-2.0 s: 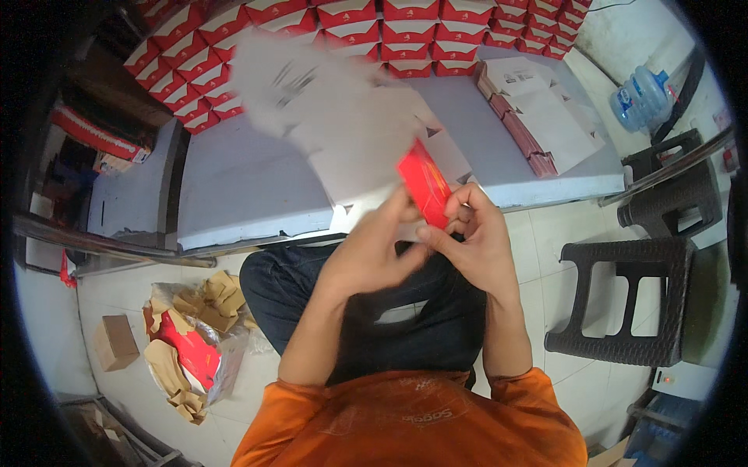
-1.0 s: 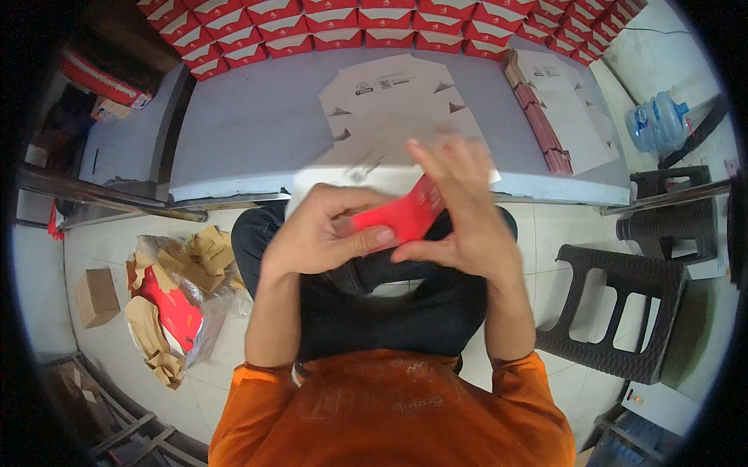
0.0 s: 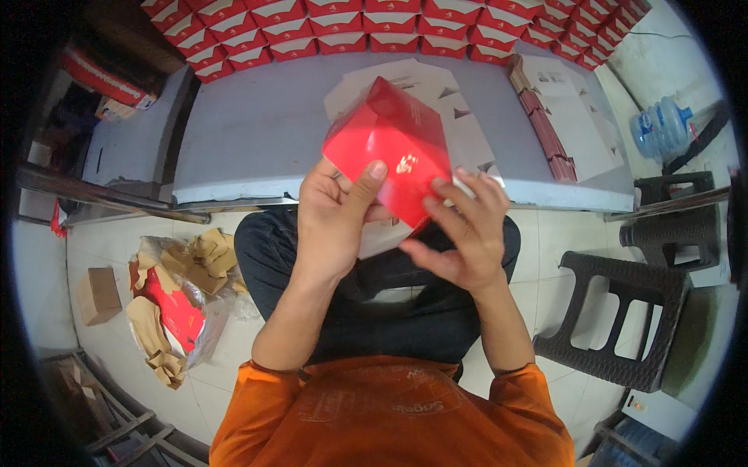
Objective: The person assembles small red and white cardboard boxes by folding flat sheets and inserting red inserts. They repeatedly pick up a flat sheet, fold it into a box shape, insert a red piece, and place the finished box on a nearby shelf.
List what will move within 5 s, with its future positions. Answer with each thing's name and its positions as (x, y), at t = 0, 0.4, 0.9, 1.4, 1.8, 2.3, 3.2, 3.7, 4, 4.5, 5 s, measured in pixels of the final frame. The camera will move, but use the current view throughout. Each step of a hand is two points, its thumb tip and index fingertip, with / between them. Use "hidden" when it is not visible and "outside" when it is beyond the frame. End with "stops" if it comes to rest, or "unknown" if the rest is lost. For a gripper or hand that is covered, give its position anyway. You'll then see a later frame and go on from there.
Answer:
red and white cardboard box: (389, 158) (385, 164) (387, 192) (354, 216) (326, 211) (371, 252) (405, 193) (336, 203) (259, 157) outside outside
left hand: (380, 162)/(380, 141) (363, 152)/(366, 130) (405, 177)/(411, 181) (362, 269)/(387, 225) (289, 301)/(298, 181) (372, 288)/(371, 163) (372, 189)/(361, 169) (305, 153)/(323, 163) (247, 152)/(270, 147) (269, 183)/(268, 174) (268, 185)/(268, 178)
right hand: (411, 244)/(427, 204) (417, 248)/(432, 184) (431, 193)/(438, 170) (407, 249)/(396, 177) (416, 189)/(402, 194) (456, 248)/(413, 218) (451, 187)/(463, 170) (385, 279)/(336, 206) (279, 153)/(239, 87) outside (327, 9)/outside

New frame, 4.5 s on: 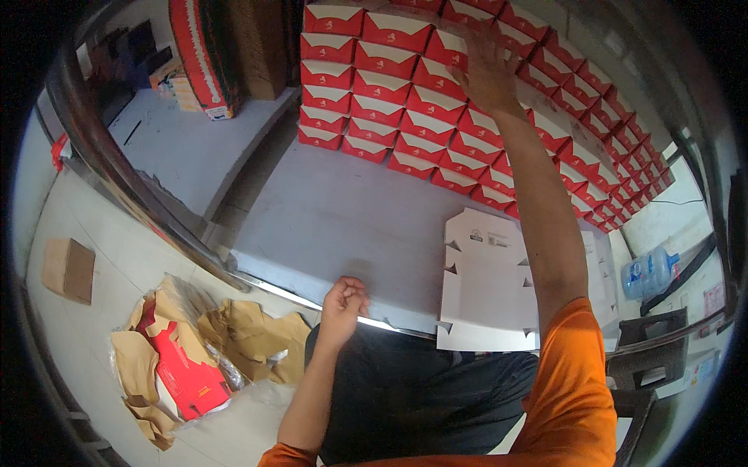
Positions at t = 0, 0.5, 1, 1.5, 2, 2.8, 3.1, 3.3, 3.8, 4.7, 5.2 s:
red and white cardboard box: (451, 42) (474, 54) stops
red and white cardboard box: (486, 280) (486, 280) (510, 299) (542, 318) (588, 344) (524, 397) (550, 365) (565, 378) (534, 357) (574, 358) (537, 362)
left hand: (361, 294)/(364, 287) (358, 296)/(361, 289) (515, 311)/(492, 296) (504, 293)/(499, 296) (535, 346)/(536, 325) (473, 377)/(457, 382) (448, 399)/(449, 390) (501, 397)/(510, 370) (483, 377)/(481, 372) (535, 341)/(531, 326) (517, 345)/(517, 341)
right hand: (460, 65)/(473, 29) (492, 165)/(527, 139) (501, 337)/(521, 321) (510, 342)/(533, 329) (530, 357)/(542, 344) (487, 387)/(495, 361) (531, 373)/(561, 329) (499, 378)/(526, 338) (511, 397)/(517, 391) (521, 387)/(544, 363) (522, 354)/(531, 332)

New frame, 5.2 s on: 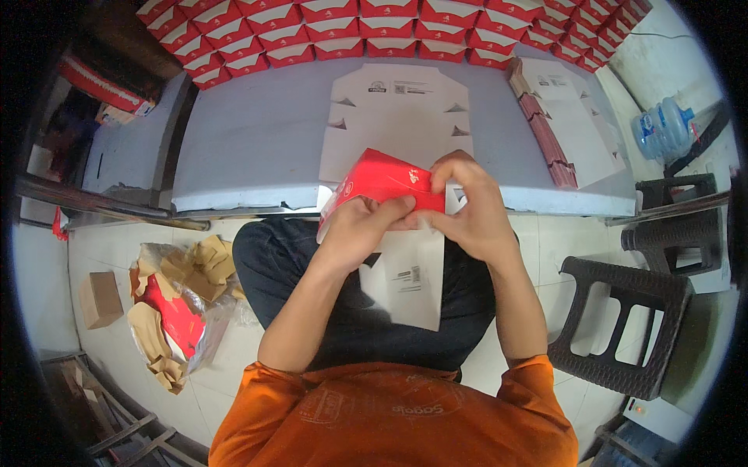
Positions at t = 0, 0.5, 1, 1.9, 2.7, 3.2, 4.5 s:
red and white cardboard box: (392, 210) (373, 235) (359, 291) (393, 183) outside outside outside
red and white cardboard box: (397, 117) (397, 117) (397, 117) (397, 117) (397, 117) (402, 142) (360, 153)
left hand: (404, 194)/(413, 190) (381, 251)/(387, 229) (345, 299)/(373, 193) (361, 198)/(342, 152) (274, 191)/(280, 179) (354, 197)/(350, 189) (429, 257)/(441, 215)
right hand: (429, 208)/(426, 173) (403, 263)/(394, 185) (409, 255)/(395, 219) (435, 191)/(445, 165) outside (439, 165)/(478, 157) (440, 191)/(451, 200)

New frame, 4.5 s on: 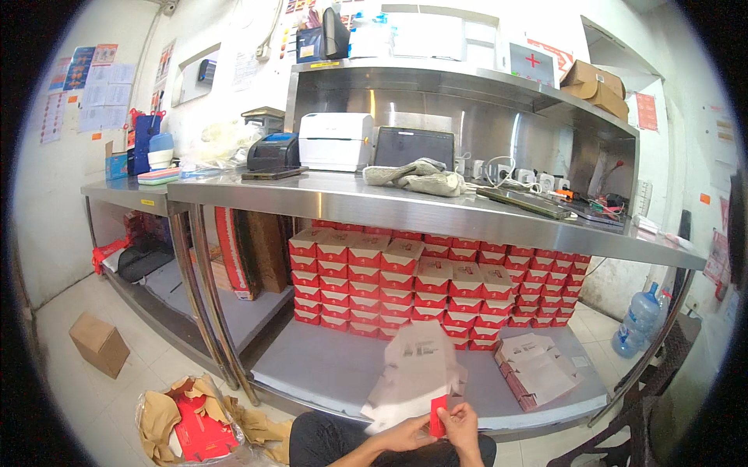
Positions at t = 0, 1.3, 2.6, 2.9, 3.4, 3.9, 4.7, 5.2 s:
red and white cardboard box: (415, 379) (404, 392) (413, 399) (414, 403) (408, 404) (413, 418) (410, 430) (408, 404)
left hand: (435, 437)/(443, 418) (373, 426)/(378, 417) (412, 387)/(411, 383) (425, 404)/(426, 401) (419, 424)/(426, 405) (410, 419)/(423, 391) (410, 424)/(426, 414) (361, 397)/(372, 377)
right hand: (444, 410)/(450, 415) (426, 416)/(440, 380) (427, 411)/(430, 396) (435, 410)/(438, 402) (425, 430)/(423, 395) (437, 401)/(432, 397) (450, 410)/(436, 411) (440, 420)/(444, 405)

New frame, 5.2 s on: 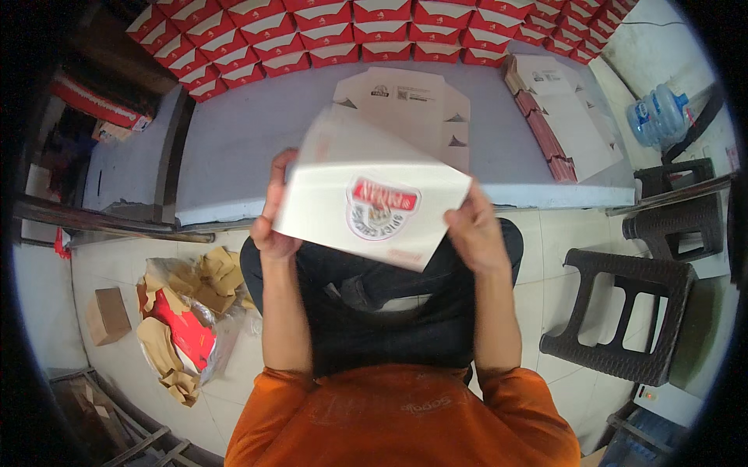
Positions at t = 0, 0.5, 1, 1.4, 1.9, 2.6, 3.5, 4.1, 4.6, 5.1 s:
red and white cardboard box: (374, 198) (404, 185) (407, 190) (386, 162) outside outside hidden hidden hidden hidden
red and white cardboard box: (409, 105) (409, 105) (409, 105) (409, 105) (409, 105) (387, 134) (462, 183) (472, 147) (497, 242) (455, 254)
left hand: (273, 226)/(296, 153) (374, 184)/(358, 164) (370, 193)/(362, 191) (326, 106)/(321, 103) (182, 109)/(180, 108) (344, 166)/(322, 147) (423, 179)/(427, 181) (445, 214)/(437, 179) (421, 265)/(416, 262) (386, 258)/(385, 250)
right hand: (440, 216)/(441, 176) (449, 175)/(457, 162) (452, 180)/(468, 158) (449, 178)/(475, 127) outside (437, 189)/(476, 176) (460, 232)/(493, 213) (465, 242)/(474, 224) (472, 216)/(487, 212) (454, 266)/(464, 196)

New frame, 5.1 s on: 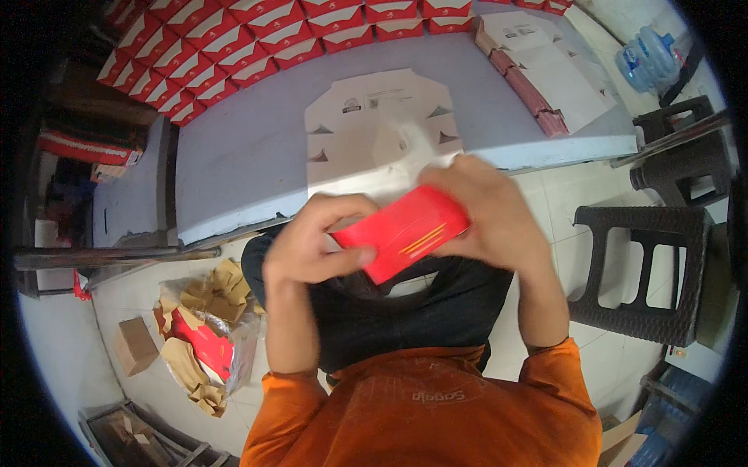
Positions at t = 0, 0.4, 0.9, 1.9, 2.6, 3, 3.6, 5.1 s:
red and white cardboard box: (403, 228) (391, 206) (384, 188) (371, 191) (355, 197) (348, 184) (342, 204) (320, 220)
left hand: (365, 243)/(363, 235) (401, 255)/(406, 220) (389, 252)/(399, 242) (383, 177)/(382, 162) (375, 197)/(364, 170) (363, 174)/(356, 155) (374, 222)/(368, 184) (244, 259)/(283, 150)
right hand: (440, 242)/(435, 166) (398, 243)/(397, 182) (409, 232)/(401, 219) (426, 189)/(414, 163) (406, 231)/(395, 186) (393, 226)/(369, 176) (377, 233)/(346, 175) (390, 222)/(383, 182)

